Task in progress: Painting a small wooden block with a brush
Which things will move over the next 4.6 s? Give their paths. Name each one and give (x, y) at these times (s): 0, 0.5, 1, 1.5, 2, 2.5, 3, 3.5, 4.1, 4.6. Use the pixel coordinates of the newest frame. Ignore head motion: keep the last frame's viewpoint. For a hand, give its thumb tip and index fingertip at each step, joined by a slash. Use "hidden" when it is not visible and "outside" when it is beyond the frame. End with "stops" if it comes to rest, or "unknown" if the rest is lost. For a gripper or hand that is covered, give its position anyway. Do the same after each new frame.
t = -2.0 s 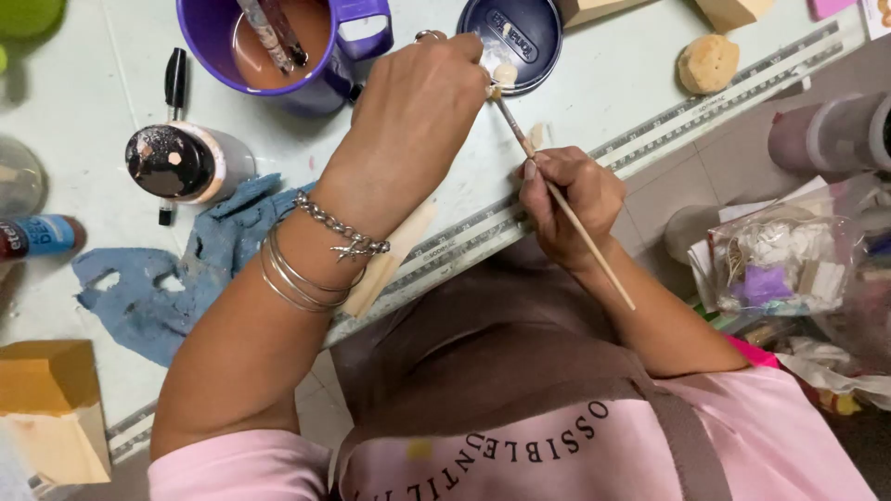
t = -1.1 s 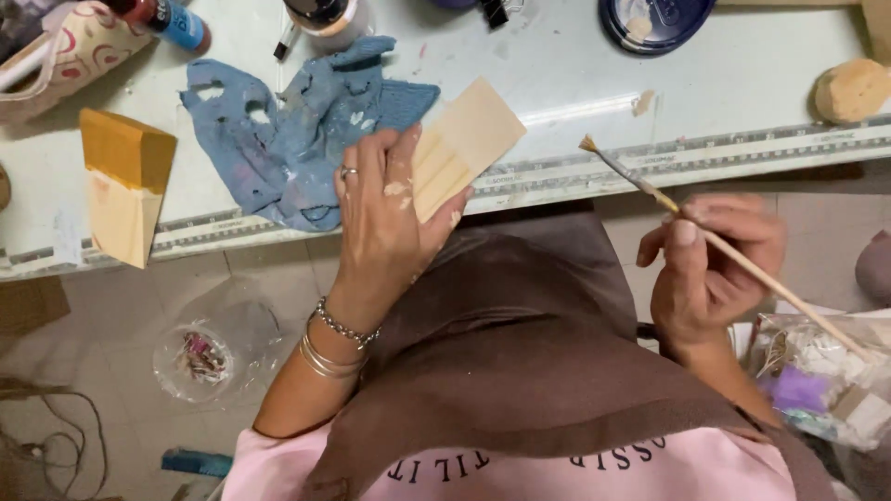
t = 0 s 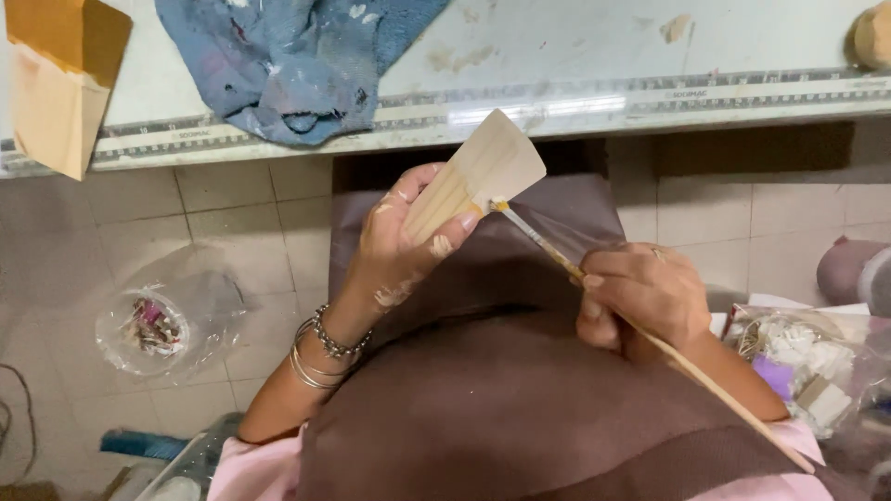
long wooden paintbrush: (647, 334) (648, 336) (716, 288) (696, 314) (663, 338) (702, 307) (651, 359) (616, 352) (703, 312) (652, 340)
right hand: (589, 297)/(592, 296) (583, 274)/(584, 280) (644, 250)/(644, 244) (632, 281)/(629, 298) (617, 316)/(611, 305) (638, 260)/(637, 258) (579, 335)/(589, 307) (561, 342)/(567, 307) (642, 276)/(649, 278) (608, 311)/(612, 317)

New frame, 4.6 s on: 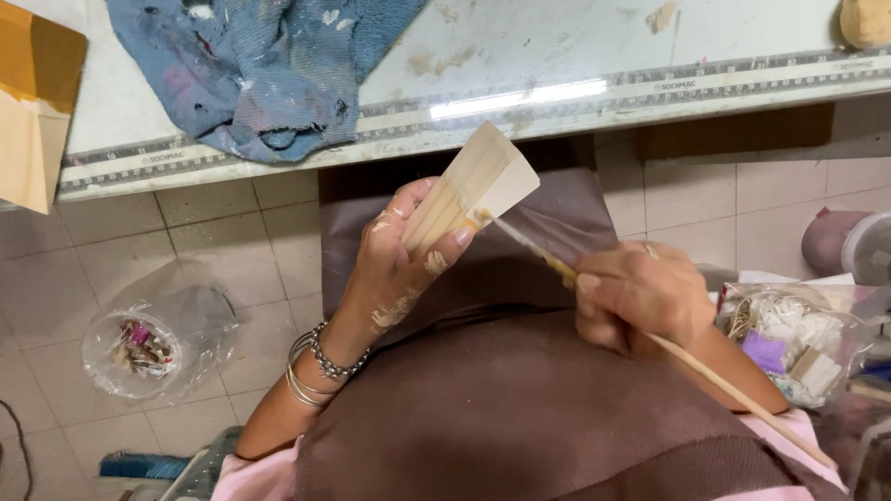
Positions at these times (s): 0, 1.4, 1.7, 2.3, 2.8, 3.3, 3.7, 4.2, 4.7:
wooden wedge block with cream paint: (472, 188) (464, 188) (468, 186) (464, 189) (446, 180) (445, 174) (449, 179) stops
long wooden paintbrush: (654, 338) (669, 332) (693, 304) (749, 246) (809, 184) (652, 315) (710, 285) (719, 289) (668, 328)
left hand: (462, 234)/(453, 191) (467, 228)/(416, 187) (470, 231)/(420, 188) (476, 247)/(430, 189) (430, 208)/(420, 203) (446, 211)/(399, 230) (448, 221)/(396, 242) (438, 224)/(405, 230) (446, 228)/(413, 231)
right hand: (608, 310)/(613, 317) (616, 273)/(636, 298) (663, 258)/(633, 276) outside (767, 139)/(793, 132) (590, 255)/(593, 271) (651, 227)/(659, 230) (654, 231)/(676, 248) (601, 275)/(607, 288)

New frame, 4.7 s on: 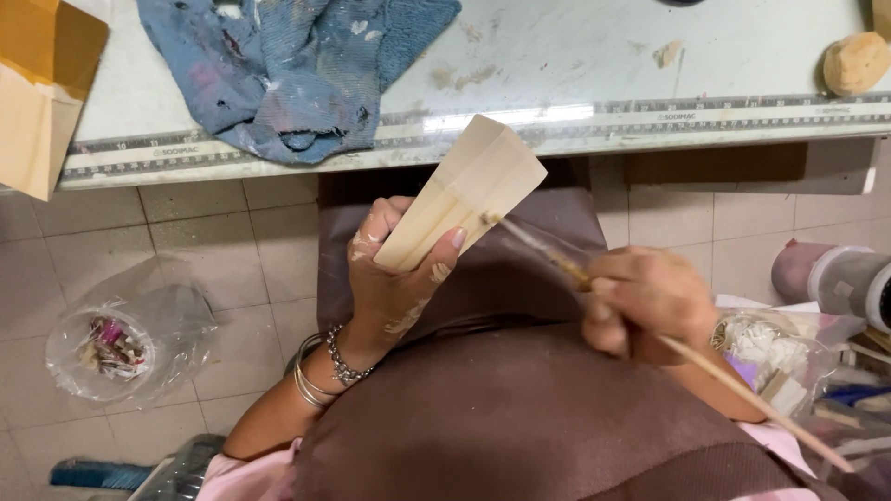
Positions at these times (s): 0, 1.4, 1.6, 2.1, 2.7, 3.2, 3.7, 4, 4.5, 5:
wooden wedge block with cream paint: (464, 191) (473, 201) (471, 200) (474, 201) (476, 201) (477, 205) (477, 206) (473, 204) (469, 202) (464, 200)
long wooden paintbrush: (665, 341) (703, 304) (657, 344) (666, 338) (704, 330) (665, 345) (697, 323) (638, 348) (635, 363) (734, 293)
left hand: (457, 235)/(424, 236) (465, 240)/(418, 250) (465, 239)/(415, 253) (467, 238)/(416, 255) (468, 245)/(425, 252) (471, 239)/(418, 257) (467, 241)/(418, 257) (467, 241)/(418, 253) (464, 237)/(417, 249) (457, 243)/(420, 246)
right hand: (603, 289)/(608, 301) (638, 256)/(648, 271) (634, 284)/(644, 289) (623, 267)/(615, 286) (650, 285)/(674, 286) (628, 271)/(656, 283) (646, 270)/(647, 266) (578, 323)/(583, 305) (570, 331)/(570, 319) (676, 254)/(681, 254)

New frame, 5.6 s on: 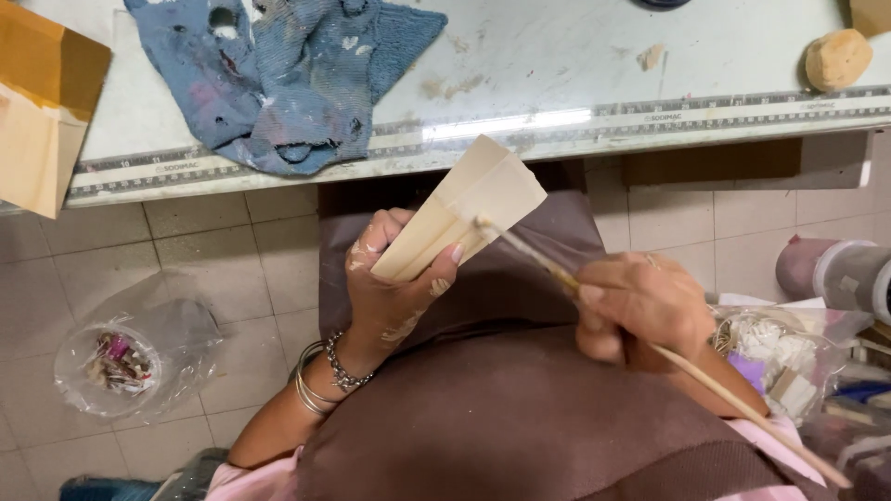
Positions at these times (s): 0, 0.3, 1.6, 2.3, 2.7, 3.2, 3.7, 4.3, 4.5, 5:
wooden wedge block with cream paint: (462, 207) (465, 209) (462, 220) (463, 210) (485, 226) (510, 223) (498, 198) (567, 220) (521, 231) (471, 221)
long wooden paintbrush: (663, 352) (700, 333) (733, 248) (721, 313) (802, 236) (816, 200) (831, 161) (647, 227) (601, 215) (677, 216)
left hand: (455, 250)/(412, 257) (459, 251)/(410, 259) (418, 206)/(422, 186) (417, 207)/(426, 195) (443, 220)/(427, 183) (455, 275)/(463, 207) (438, 233)/(430, 224) (495, 318)/(472, 293) (498, 306)/(468, 223) (447, 252)/(435, 229)
right hand: (591, 296)/(605, 305) (654, 261)/(671, 266) (738, 239)/(744, 243) (687, 306)/(667, 312) (835, 229)/(832, 239) outside/(778, 12) (819, 113)/(805, 98) (543, 271)/(632, 221) (518, 268)/(599, 213) (697, 244)/(695, 192)

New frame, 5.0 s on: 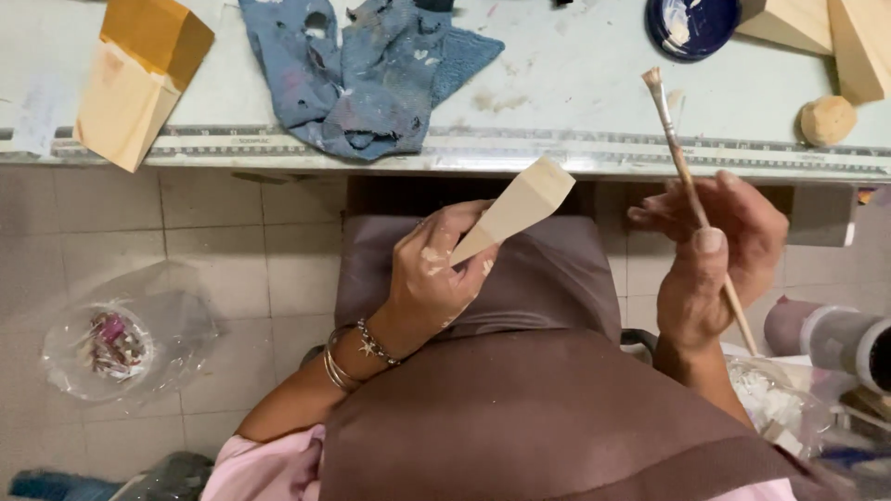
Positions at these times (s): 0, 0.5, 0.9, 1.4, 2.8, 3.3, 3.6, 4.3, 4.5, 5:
wooden wedge block with cream paint: (515, 209) (512, 211) (517, 218) (527, 222) (535, 237) (513, 211) (520, 216) (530, 227) stops
long wooden paintbrush: (699, 213) (736, 303) (730, 303) (742, 295) (749, 244) (732, 331) (701, 337) (714, 348) (740, 311) (759, 232)
left hand: (488, 237)/(483, 211) (504, 235)/(491, 222) (511, 241)/(492, 228) (518, 247)/(497, 233) (497, 235)/(499, 232) (511, 244)/(472, 237) (520, 252)/(477, 240) (520, 258)/(486, 247) (508, 249)/(496, 238) (490, 236)/(494, 232)
right hand: (716, 236)/(715, 195) (680, 311)/(664, 271) (687, 306)/(690, 284) (713, 268)/(687, 287) (707, 221)/(678, 243) (665, 305)/(688, 296) (623, 296)/(618, 295) (638, 285)/(645, 290) (708, 283)/(709, 306) (717, 218)/(707, 224)

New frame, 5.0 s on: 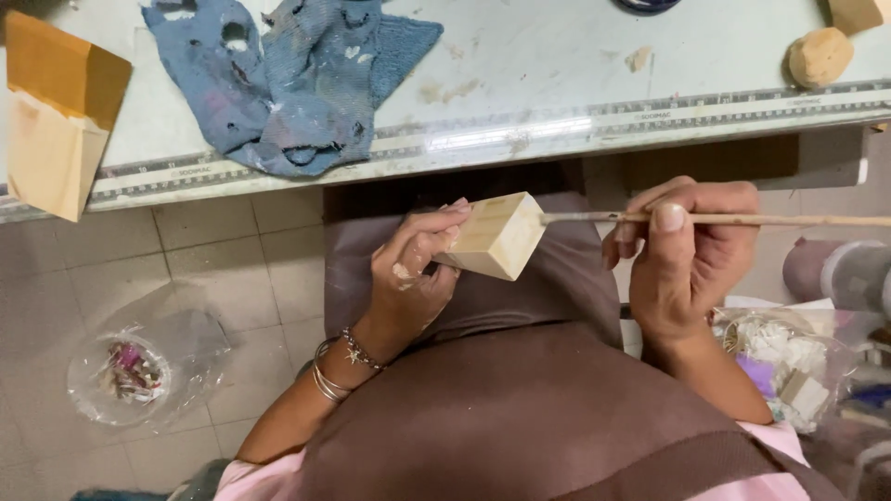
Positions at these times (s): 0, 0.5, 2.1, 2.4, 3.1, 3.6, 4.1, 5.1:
long wooden paintbrush: (724, 218) (722, 266) hidden (696, 244) (697, 276) (701, 275) (692, 253) (714, 250)
right hand: (675, 209)/(670, 212) (653, 243)/(625, 274) unknown

